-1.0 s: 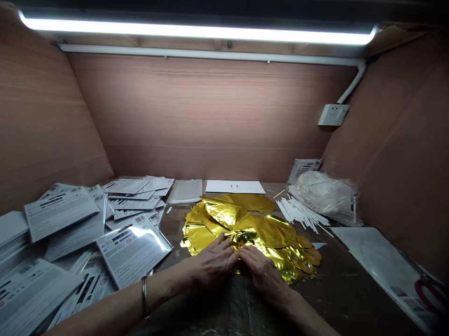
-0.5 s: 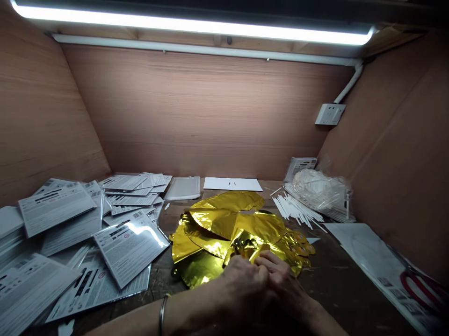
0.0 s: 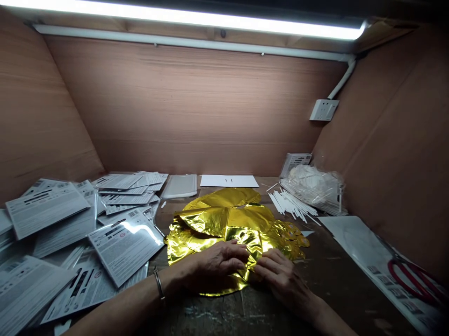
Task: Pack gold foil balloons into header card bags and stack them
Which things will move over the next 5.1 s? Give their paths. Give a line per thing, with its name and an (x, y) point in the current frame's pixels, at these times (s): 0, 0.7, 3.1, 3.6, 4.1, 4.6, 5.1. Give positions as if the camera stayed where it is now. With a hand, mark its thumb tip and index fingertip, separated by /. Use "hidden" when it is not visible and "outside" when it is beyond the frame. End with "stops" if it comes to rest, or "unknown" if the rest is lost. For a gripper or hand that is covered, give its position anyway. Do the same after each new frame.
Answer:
gold foil balloon: (250, 255) (242, 246) hidden hidden (293, 193) (252, 255) (261, 261)
white printed header card: (229, 181) (229, 181) (230, 178) (231, 173) (247, 206) (232, 232) (234, 238)
left hand: (245, 268)/(249, 268) (232, 250)/(230, 263) (216, 187)/(211, 184) (212, 175)/(213, 177) (214, 212)/(223, 205) (207, 214)/(195, 193) (228, 227)/(233, 226)
right hand: (261, 270)/(252, 270) (256, 248)/(258, 256) unknown

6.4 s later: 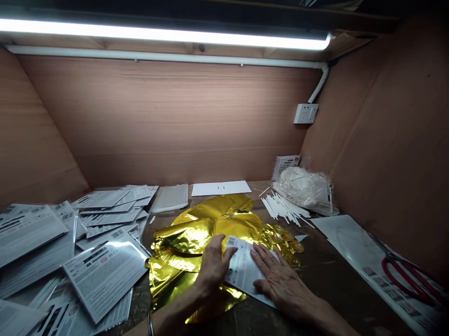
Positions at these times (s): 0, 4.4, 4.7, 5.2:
white printed header card: (249, 269) hidden (249, 251) (253, 244)
clear plastic bag: (170, 198) (212, 221) (225, 255) (223, 259)
left hand: (236, 249)/(230, 240) (208, 204)/(203, 208) (237, 237)/(239, 238) (227, 248)/(225, 248)

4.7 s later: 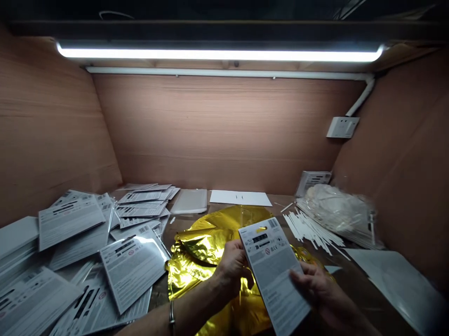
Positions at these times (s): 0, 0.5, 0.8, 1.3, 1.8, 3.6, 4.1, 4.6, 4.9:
white printed header card: (274, 273) (279, 266) (281, 264) (267, 335) (274, 315) (261, 270) (256, 277) (257, 273) (250, 244)
clear plastic bag: (247, 273) (245, 276) (245, 280) (240, 252) (237, 255) (260, 273) (256, 280) (259, 278) (252, 253)
left hand: (262, 255)/(264, 257) (251, 265)/(247, 264) (247, 261)/(243, 267) (240, 251)/(234, 257) (230, 251)/(232, 264) (257, 282)/(263, 280) (250, 269)/(254, 256) (256, 277)/(260, 273) (249, 244)/(248, 240)
right hand: (287, 269)/(279, 267) (289, 268)/(283, 265) (297, 268)/(290, 264) outside (291, 305)/(285, 316) unknown

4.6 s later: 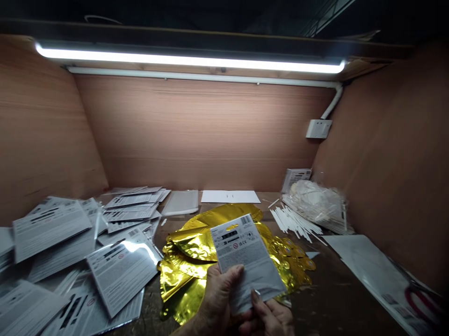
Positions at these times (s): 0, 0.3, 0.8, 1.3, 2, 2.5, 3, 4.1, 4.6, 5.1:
white printed header card: (244, 261) (242, 237) (243, 241) (238, 235) (244, 244) (242, 249) (244, 250) (241, 257) stops
clear plastic bag: (246, 266) (245, 244) (245, 245) (239, 238) (247, 247) (245, 252) (246, 253) (243, 260) stops
white plastic straw: hidden hidden hidden (310, 234) (264, 251) hidden hidden hidden hidden hidden
left hand: (243, 265)/(247, 262) (237, 238)/(237, 234) (235, 258)/(230, 242) (239, 259)/(238, 256) (251, 266)/(247, 262) (246, 282)/(250, 276) (245, 280)/(249, 277) unknown

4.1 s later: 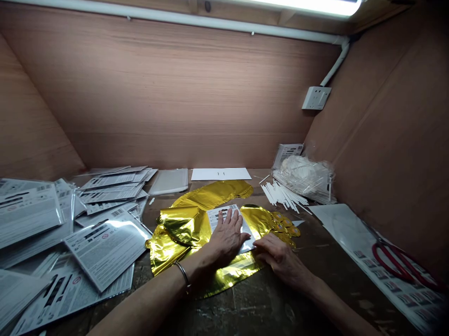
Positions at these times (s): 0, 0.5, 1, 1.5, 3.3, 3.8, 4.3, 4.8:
white printed header card: (232, 230) (232, 230) (231, 231) (234, 234) (163, 229) (98, 177) (97, 179) (102, 180)
clear plastic bag: (233, 232) (232, 233) (232, 234) (234, 237) (163, 229) (98, 177) (97, 179) (102, 180)
gold foil balloon: (203, 227) (203, 227) (203, 227) (203, 227) (203, 227) (203, 227) (222, 234) (230, 235)
right hand: (264, 252)/(255, 249) (264, 259)/(261, 261) unknown

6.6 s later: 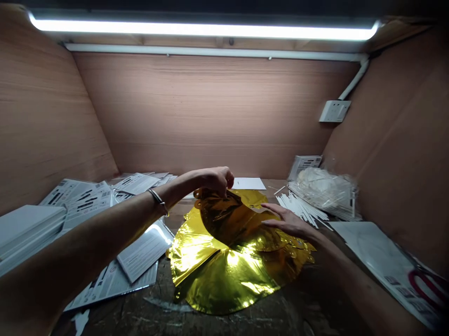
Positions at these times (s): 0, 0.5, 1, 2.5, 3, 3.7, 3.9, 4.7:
gold foil balloon: (246, 229) (240, 236) (240, 234) (267, 240) (264, 237) (274, 255) (269, 266) (262, 251)
left hand: (223, 196)/(230, 191) (205, 209)/(210, 204) (189, 200)/(190, 202) (288, 271)/(287, 270) (296, 266)/(288, 259) (280, 291)/(279, 286) unknown
right hand: (264, 221)/(260, 204) (265, 253)/(259, 233) (255, 267)/(249, 246) (306, 236)/(300, 236) (290, 233)/(294, 242) (278, 237)/(270, 221) (249, 254)/(240, 232) (274, 252)/(265, 231)

